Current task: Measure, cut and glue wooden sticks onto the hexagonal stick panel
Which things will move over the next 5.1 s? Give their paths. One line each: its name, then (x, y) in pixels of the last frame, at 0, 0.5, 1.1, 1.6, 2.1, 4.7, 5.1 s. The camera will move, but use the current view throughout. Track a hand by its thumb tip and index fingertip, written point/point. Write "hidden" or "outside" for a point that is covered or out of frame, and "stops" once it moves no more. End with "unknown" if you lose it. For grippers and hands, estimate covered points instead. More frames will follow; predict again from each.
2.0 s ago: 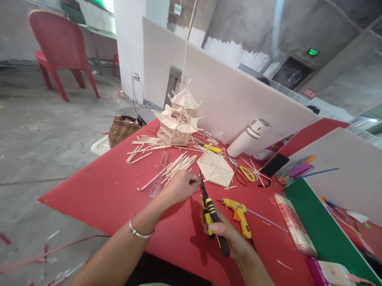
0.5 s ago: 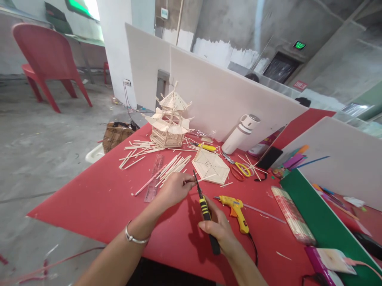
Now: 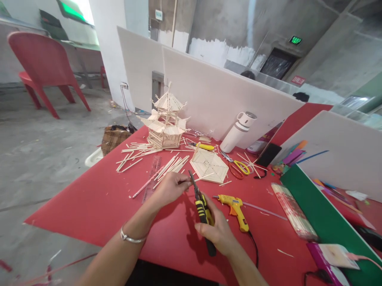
yellow and black pliers: (202, 209) (204, 208) (206, 212) (202, 211) (200, 209) hidden (195, 217)
long wooden stick: (192, 181) (191, 176) (193, 179) (194, 178) (194, 180) (209, 220) (204, 209)
left hand: (189, 184)/(183, 191) (188, 178)/(185, 186) (191, 180)/(191, 184) (192, 180)/(187, 187) (189, 183)/(187, 188) (186, 201)/(187, 210) (185, 193)/(184, 204)
right hand: (197, 225)/(197, 195) (201, 221)/(199, 201) (206, 232)/(202, 221) (197, 230)/(200, 198) (198, 224)/(204, 189) unknown

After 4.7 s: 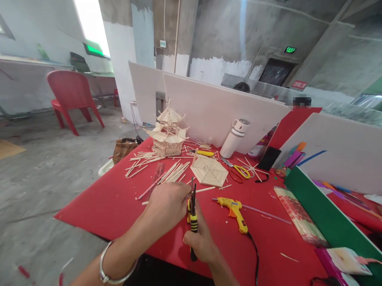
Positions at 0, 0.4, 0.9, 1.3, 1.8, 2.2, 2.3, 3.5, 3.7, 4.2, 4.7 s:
yellow and black pliers: hidden (191, 214) (191, 214) (195, 217) (196, 217) (205, 219) (206, 220) (203, 216) (198, 220) (195, 214) (205, 210)
long wooden stick: (185, 194) (183, 188) (183, 188) (182, 183) (183, 182) (184, 183) (183, 184) stops
left hand: (182, 196)/(183, 204) (181, 190)/(180, 200) (182, 189)/(180, 199) (179, 184)/(179, 192) (184, 185)/(184, 189) (182, 186)/(186, 184) (182, 184)/(187, 183) (184, 175)/(183, 178) (174, 168)/(174, 170) (185, 170)/(182, 173) (180, 186)/(180, 188)

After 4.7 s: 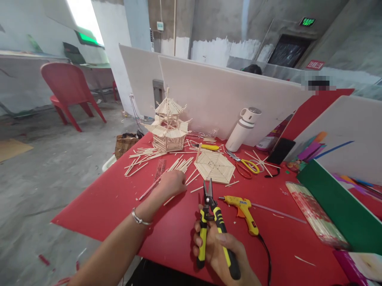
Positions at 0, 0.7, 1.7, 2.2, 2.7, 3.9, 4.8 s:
yellow and black pliers: (211, 217) (207, 224) (204, 217) (205, 218) (205, 219) (204, 219) (206, 225)
long wooden stick: (181, 189) (181, 198) (173, 203) (175, 202) (178, 201) (187, 193) (189, 197)
left hand: (182, 185)/(183, 186) (188, 189)/(187, 186) (189, 197)/(193, 189) (186, 199)/(193, 192) (187, 198)/(193, 193) (194, 192)/(191, 198) (192, 196)/(188, 204)
right hand: (221, 237)/(204, 218) (207, 259)/(197, 234) (204, 249)/(196, 223) (205, 250)/(196, 225) (204, 251)/(196, 224) (200, 247)/(197, 202) (206, 252)/(202, 203)

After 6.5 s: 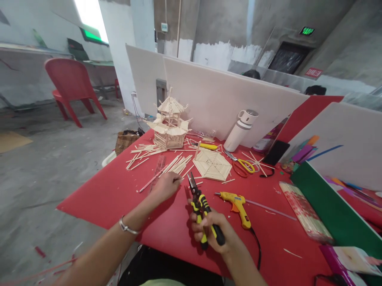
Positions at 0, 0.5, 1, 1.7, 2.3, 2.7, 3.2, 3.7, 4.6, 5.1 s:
yellow and black pliers: (201, 207) (209, 208) (209, 205) (202, 179) (194, 186) (190, 192) (195, 191) (191, 187) (186, 190) (187, 195)
long wooden stick: hidden hidden hidden (176, 161) (178, 150) (179, 156) (180, 161) (179, 162) (177, 162) (178, 166)
left hand: (183, 182)/(180, 187) (182, 170)/(182, 174) unknown
right hand: (204, 226)/(193, 206) (220, 225)/(199, 206) (220, 224)/(200, 203) (217, 177)/(195, 180) (198, 206)/(189, 187) (191, 214)/(184, 201) (193, 210)/(191, 198) (188, 207)/(186, 194) (184, 212)/(180, 196) (186, 220)/(180, 201)

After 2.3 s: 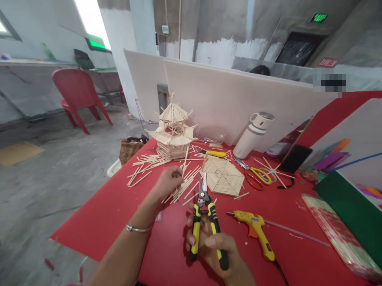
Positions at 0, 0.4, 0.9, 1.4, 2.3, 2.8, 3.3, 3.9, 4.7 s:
yellow and black pliers: (205, 212) (201, 222) (207, 216) (201, 212) (196, 217) (198, 225) (200, 230) (198, 232) (199, 233)
long wooden stick: (184, 163) (186, 173) (187, 180) (186, 179) (183, 182) (186, 188) (188, 190) (185, 193) (187, 198)
left hand: (182, 180)/(182, 177) (187, 176)/(188, 182) (190, 184)/(189, 181) (189, 183)/(191, 182) (181, 186)/(185, 191) (183, 193)/(186, 197) (185, 199)/(188, 201) stops
right hand: (211, 243)/(199, 213) (204, 255)/(194, 234) (205, 243)/(202, 226) (199, 238)/(196, 220) (194, 247)/(189, 224) (197, 261)/(189, 232) (200, 269)/(190, 238) (198, 273)/(187, 235) (200, 270)/(191, 238)

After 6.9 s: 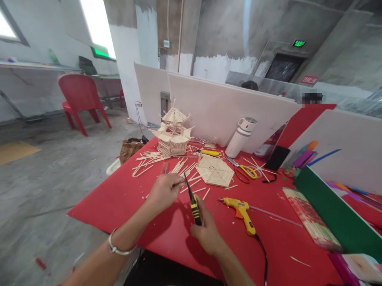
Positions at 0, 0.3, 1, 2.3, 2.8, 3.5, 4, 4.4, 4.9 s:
yellow and black pliers: (195, 208) (195, 208) (196, 209) (209, 221) (210, 221) (205, 221) (201, 216) (203, 213) (203, 210)
left hand: (183, 182)/(180, 192) (184, 182)/(183, 191) (182, 180)/(186, 183) (180, 176)/(181, 179) (184, 178)/(183, 179) (181, 178)/(180, 178) (186, 172)/(182, 178) (191, 172)/(189, 174) (189, 167)/(189, 168)

